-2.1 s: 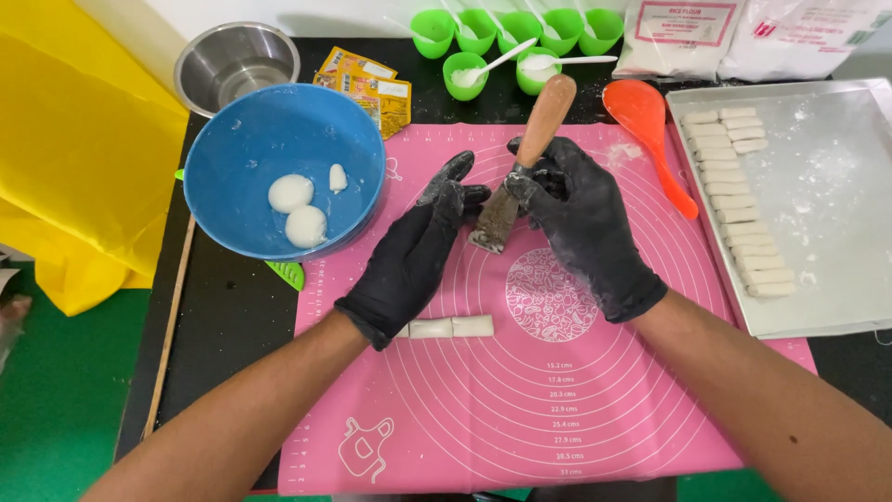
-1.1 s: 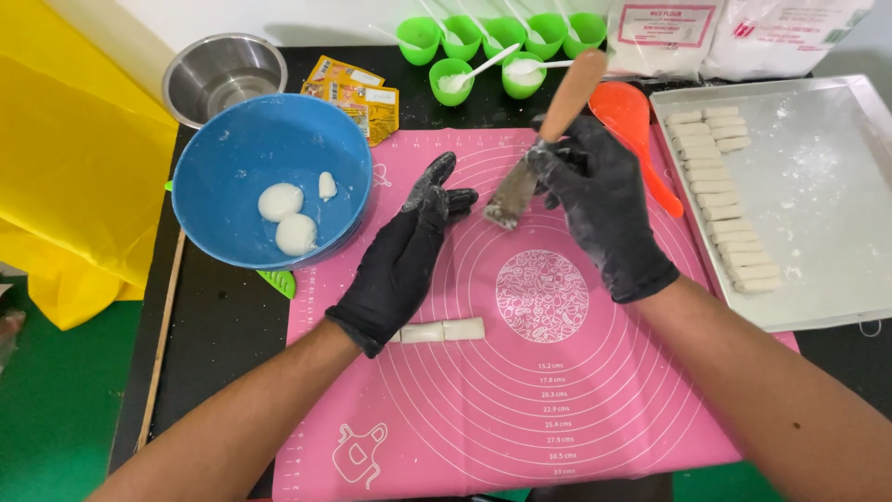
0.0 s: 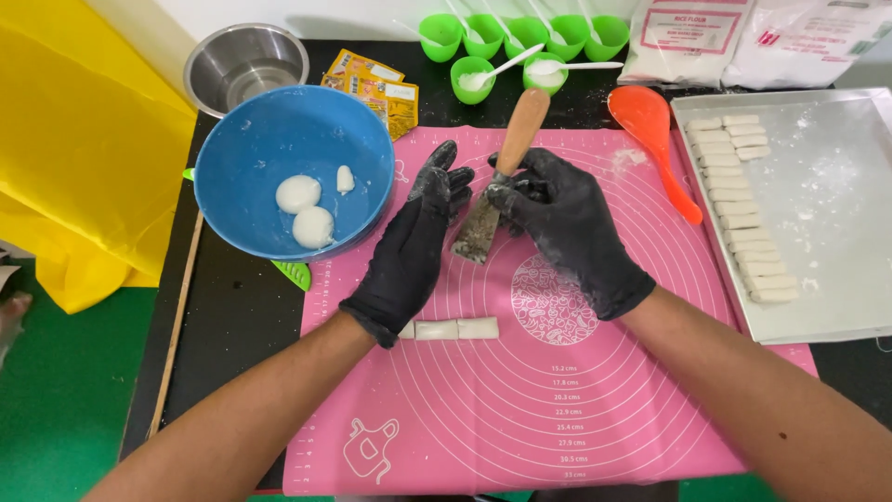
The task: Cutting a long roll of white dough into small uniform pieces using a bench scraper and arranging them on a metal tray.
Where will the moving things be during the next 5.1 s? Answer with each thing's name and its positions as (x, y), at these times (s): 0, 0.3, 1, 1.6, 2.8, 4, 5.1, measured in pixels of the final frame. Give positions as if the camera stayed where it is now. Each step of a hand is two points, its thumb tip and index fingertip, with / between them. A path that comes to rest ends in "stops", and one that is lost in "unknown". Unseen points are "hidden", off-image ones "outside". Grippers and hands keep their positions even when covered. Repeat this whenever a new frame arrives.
wooden-handled metal scraper: (502, 177) (473, 208) (479, 227) (480, 231) (480, 245) (472, 284) (581, 132)
small white dough piece: (478, 328) (478, 328) (478, 328) (478, 327) (477, 337) (479, 374) (513, 223)
left hand: (457, 203)/(463, 162) (455, 205)/(455, 160) (439, 219)/(452, 186) (426, 212)/(450, 187) (446, 219)/(452, 186) (457, 206)/(465, 169) (473, 190)/(507, 199)
right hand: (492, 188)/(503, 156) (470, 219)/(475, 181) (469, 240)/(462, 195) (471, 247)/(462, 209) (476, 269)/(464, 233) (481, 300)/(455, 271) (566, 149)/(568, 128)

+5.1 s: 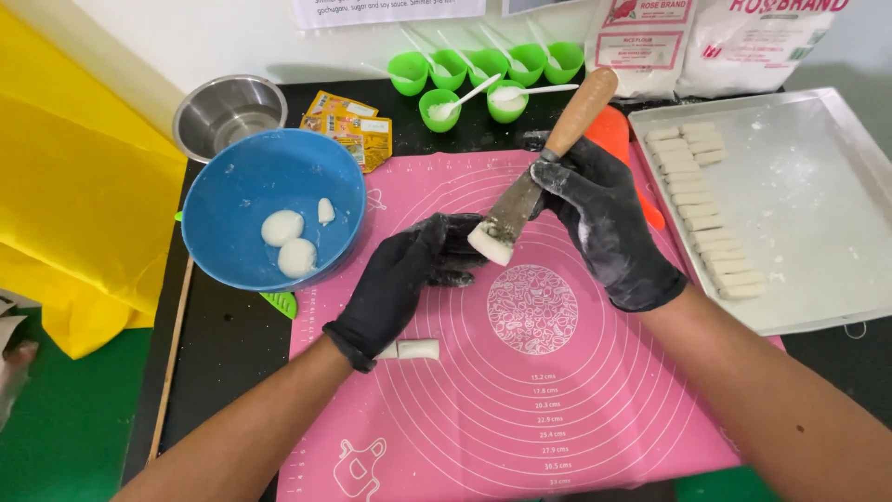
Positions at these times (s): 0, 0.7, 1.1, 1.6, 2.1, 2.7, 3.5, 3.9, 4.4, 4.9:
wooden-handled metal scraper: (548, 156) (532, 187) (513, 227) (496, 253) (490, 261) (499, 254) (574, 145) (545, 160) (579, 167) (566, 149)
small white dough piece: (489, 247) (472, 236) (466, 231) (461, 231) (458, 232) (465, 235) (470, 235) (473, 235) (471, 233) (475, 221)
left hand: (446, 220)/(481, 225) (450, 235)/(472, 233) (455, 231)/(478, 224) (448, 232)/(474, 227) (445, 226)/(469, 225) (449, 230)/(473, 230) (452, 248)/(479, 222) (454, 251)/(482, 222) (453, 245)/(479, 219) (453, 240)/(480, 213)
right hand: (535, 174)/(535, 153) (519, 200)/(536, 170) (494, 224)/(502, 209) (501, 252)/(497, 227) (494, 268)/(490, 234) (498, 253)/(493, 225) (570, 156)/(577, 133) (539, 174)/(558, 141) (578, 176)/(579, 149) (548, 176)/(545, 154)

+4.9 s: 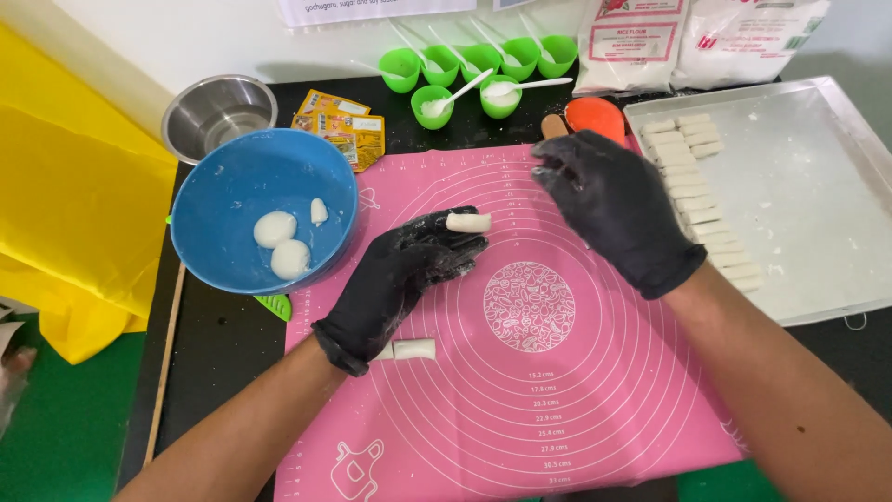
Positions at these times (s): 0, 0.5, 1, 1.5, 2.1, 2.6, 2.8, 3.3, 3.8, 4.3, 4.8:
wooden-handled metal scraper: (560, 146) (566, 173) stops
small white dough piece: (468, 222) (470, 214) (474, 220) (480, 224) (478, 222) (477, 219) (476, 222) (474, 214) (486, 226) (482, 234) (474, 229)
left hand: (447, 241)/(474, 213) (453, 244)/(479, 214) (456, 248)/(480, 216) (453, 249)/(479, 220) (460, 255)/(481, 222) (451, 258)/(480, 220) (458, 251)/(486, 213) (447, 244)/(482, 210) (455, 259)/(490, 225) (452, 252)/(483, 229) (451, 234)/(481, 212)
right hand: (543, 175)/(539, 152) (477, 222)/(486, 190) (468, 238)/(475, 187) (471, 235)/(474, 202) (470, 238)/(472, 198) (478, 232)/(482, 198) (485, 223)/(478, 201) (485, 225)/(497, 187) (474, 243)/(488, 206) (472, 249)/(482, 213) (467, 249)/(477, 200)

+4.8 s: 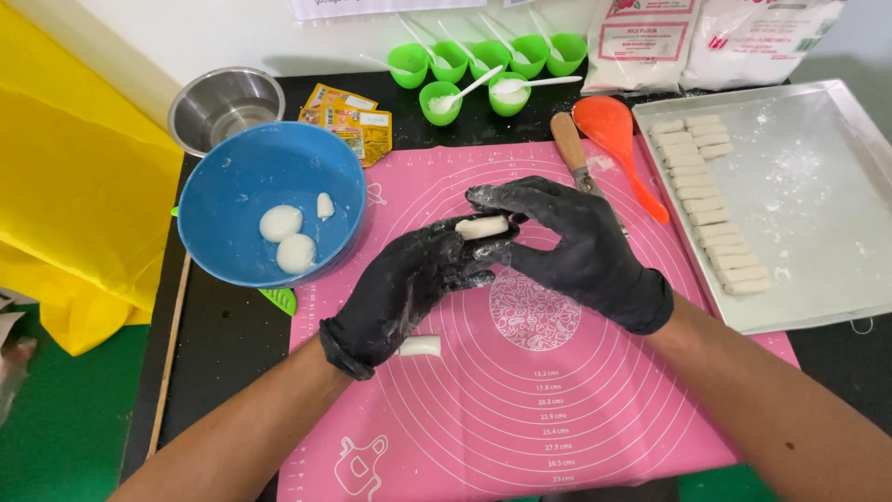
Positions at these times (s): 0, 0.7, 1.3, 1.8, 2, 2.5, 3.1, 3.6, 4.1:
left hand: (460, 232)/(490, 210) (460, 231)/(484, 213) (474, 231)/(491, 210) (462, 229)/(487, 216) (455, 227)/(485, 215) (463, 224)/(485, 204) (457, 233)/(487, 233) stops
right hand: (475, 247)/(486, 197) (477, 245)/(488, 201) (468, 249)/(477, 215) (478, 234)/(487, 206) (477, 236)/(485, 203) (476, 234)/(483, 205) (471, 249)/(479, 204) (479, 243)/(484, 214) (475, 248)/(488, 215)

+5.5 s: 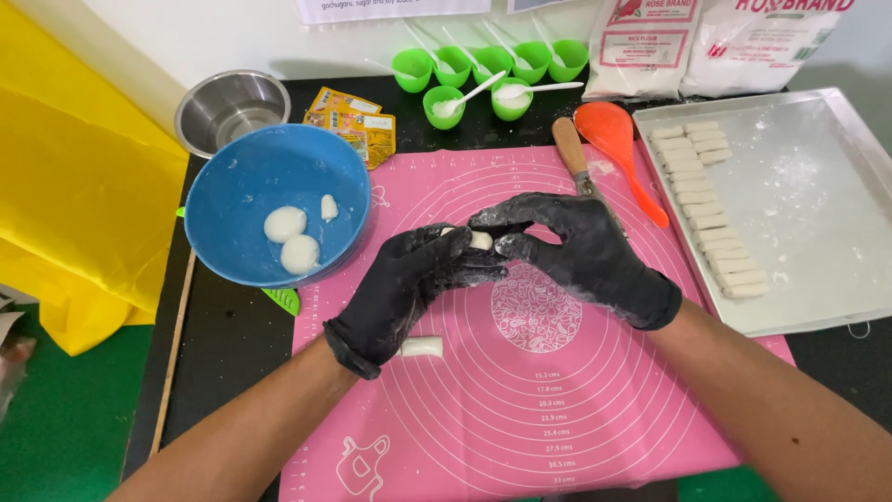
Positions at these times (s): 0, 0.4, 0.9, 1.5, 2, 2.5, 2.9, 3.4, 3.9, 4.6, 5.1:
small white dough piece: (471, 238) (464, 236) (472, 225) (497, 235) (501, 244) (489, 234) (483, 233) stops
left hand: (469, 234)/(491, 242) (477, 235)/(495, 239) (448, 217)/(488, 221) (463, 237)/(505, 234) (479, 253)/(504, 252) (448, 238)/(475, 234) (447, 239)/(477, 232) (459, 256)/(489, 230) (463, 226)/(492, 222) (462, 220)/(492, 222) (467, 233)/(496, 229)
right hand: (492, 241)/(487, 217) (491, 242)/(490, 220) (477, 251)/(490, 201) (488, 238)/(492, 213) (479, 260)/(485, 222) (478, 260)/(484, 215) (474, 259)/(488, 212) (480, 249)/(492, 207) (479, 242)/(491, 199) (476, 245)/(491, 203) (476, 242)/(478, 211)

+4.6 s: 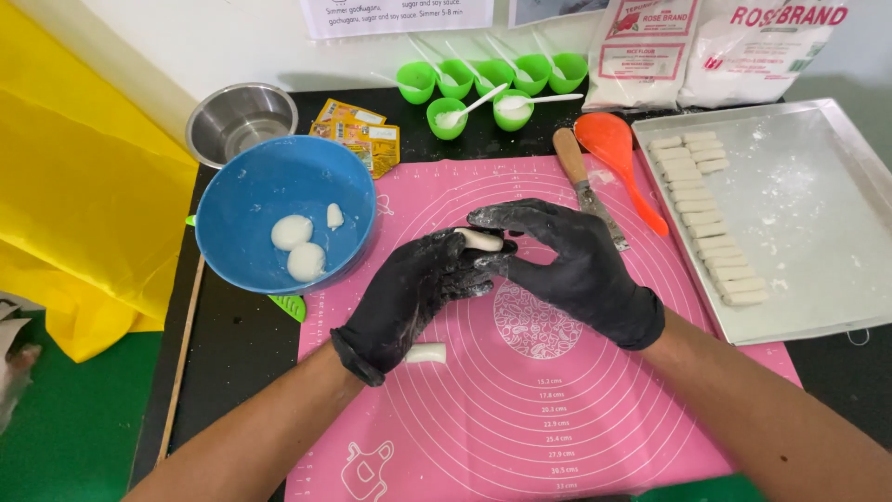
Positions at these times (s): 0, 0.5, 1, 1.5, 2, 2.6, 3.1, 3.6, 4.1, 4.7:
small white dough piece: (479, 240) (483, 243) (492, 246) (702, 138) (733, 168) (723, 174) (723, 174) (721, 178) stops
left hand: (463, 235)/(492, 237) (468, 248)/(496, 244) (465, 247)/(494, 248) (439, 225)/(465, 212) (442, 230)/(467, 219) (445, 234)/(473, 226) (445, 234)/(475, 228) (447, 237)/(475, 234) stops
right hand: (477, 260)/(491, 219) (477, 256)/(479, 226) (485, 260)/(488, 230) (694, 156)/(700, 122) (732, 187)/(728, 159) (728, 186)/(724, 163) (725, 190)/(720, 164) (725, 194)/(734, 164) (732, 189)/(736, 169) (751, 188)/(735, 161)

